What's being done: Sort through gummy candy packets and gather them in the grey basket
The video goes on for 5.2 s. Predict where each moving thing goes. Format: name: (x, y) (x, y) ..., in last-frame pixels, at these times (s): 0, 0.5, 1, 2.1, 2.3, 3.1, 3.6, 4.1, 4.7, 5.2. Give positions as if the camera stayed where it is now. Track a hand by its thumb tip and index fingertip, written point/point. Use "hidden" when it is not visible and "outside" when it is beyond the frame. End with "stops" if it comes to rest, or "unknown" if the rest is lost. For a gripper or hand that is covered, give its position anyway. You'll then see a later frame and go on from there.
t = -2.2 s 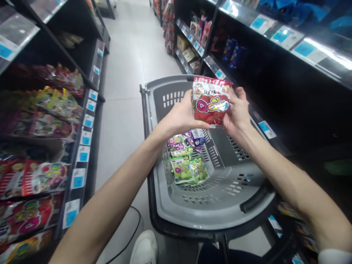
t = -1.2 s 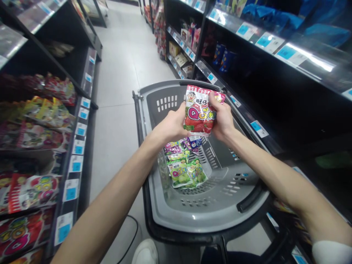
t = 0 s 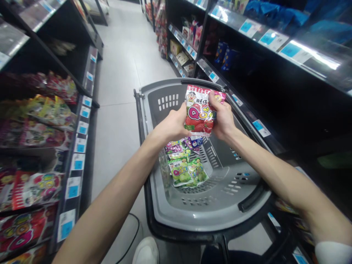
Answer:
red strawberry gummy packet: (201, 111) (201, 111) (223, 84) (212, 104) (212, 104) (215, 106) (208, 105) stops
left hand: (191, 131)/(193, 107) (191, 132)/(194, 107) (199, 114)/(213, 99) (208, 131)/(206, 138) (214, 133)/(209, 138) (210, 119)/(211, 105) (199, 106)/(204, 102) (196, 109)/(198, 103) (197, 116)/(196, 109) (197, 115)/(197, 108)
right hand: (212, 88)/(202, 95) (211, 89)/(201, 95) (217, 77)/(203, 89) (230, 85)/(199, 115) (227, 82)/(191, 103) (223, 85)/(196, 105) (208, 92)/(191, 92) (210, 91)/(191, 92) (215, 88)/(189, 95) (218, 88)/(189, 97)

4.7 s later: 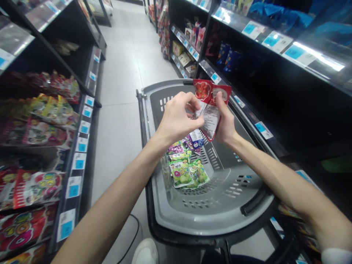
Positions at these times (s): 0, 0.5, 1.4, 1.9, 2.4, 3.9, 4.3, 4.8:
red strawberry gummy packet: (210, 109) (211, 108) (210, 108) (203, 111) (204, 115) (202, 116) (201, 111) (207, 101)
left hand: (199, 117)/(199, 110) (200, 116)/(199, 109) (200, 117)/(201, 102) (205, 123)/(198, 103) (204, 131)/(197, 116) (202, 131)/(198, 116) (200, 122)/(200, 95) (198, 123)/(200, 93)
right hand: (219, 89)/(192, 96) (222, 89)/(192, 98) (219, 88)/(194, 96) (206, 94)/(200, 97) (199, 101)/(204, 99) (199, 100)/(203, 100) (207, 96)/(207, 95) (223, 82)/(203, 91)

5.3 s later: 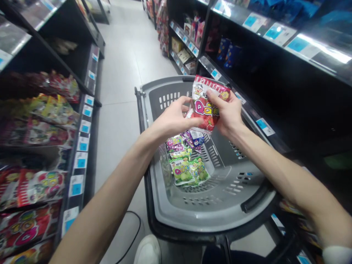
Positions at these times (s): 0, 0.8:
left hand: (201, 120)/(199, 104) (189, 132)/(189, 123)

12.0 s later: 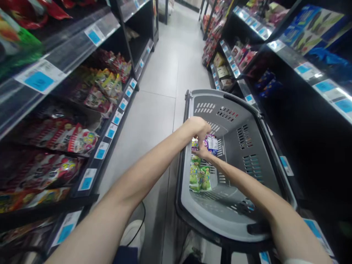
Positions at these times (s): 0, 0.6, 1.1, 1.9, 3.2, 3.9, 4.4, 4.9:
purple grape gummy packet: (197, 142) (210, 125) (228, 128) (230, 118) (234, 113) (227, 123) (227, 121) (239, 111)
right hand: (191, 152)/(194, 146) (210, 134)/(210, 133) (225, 141)/(226, 133) (228, 141)/(230, 134) (240, 132)/(243, 130) (225, 149)/(219, 153) (228, 147)/(225, 144) (246, 128)/(247, 129)

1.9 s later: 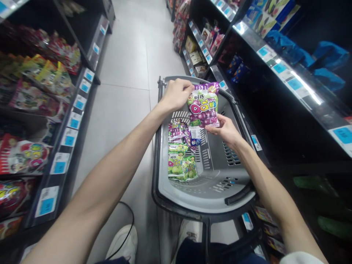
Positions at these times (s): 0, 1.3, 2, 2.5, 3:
purple grape gummy packet: (204, 105) (207, 99) (200, 110) (199, 108) (210, 96)
left hand: (193, 87)/(191, 94) (198, 93)/(199, 82) (207, 85)/(199, 90) (204, 88)/(196, 89) (194, 78)/(196, 76)
right hand: (205, 128)/(207, 121) (214, 117)/(217, 116) (201, 137)/(196, 141) (203, 134)/(199, 132) (218, 113)/(221, 113)

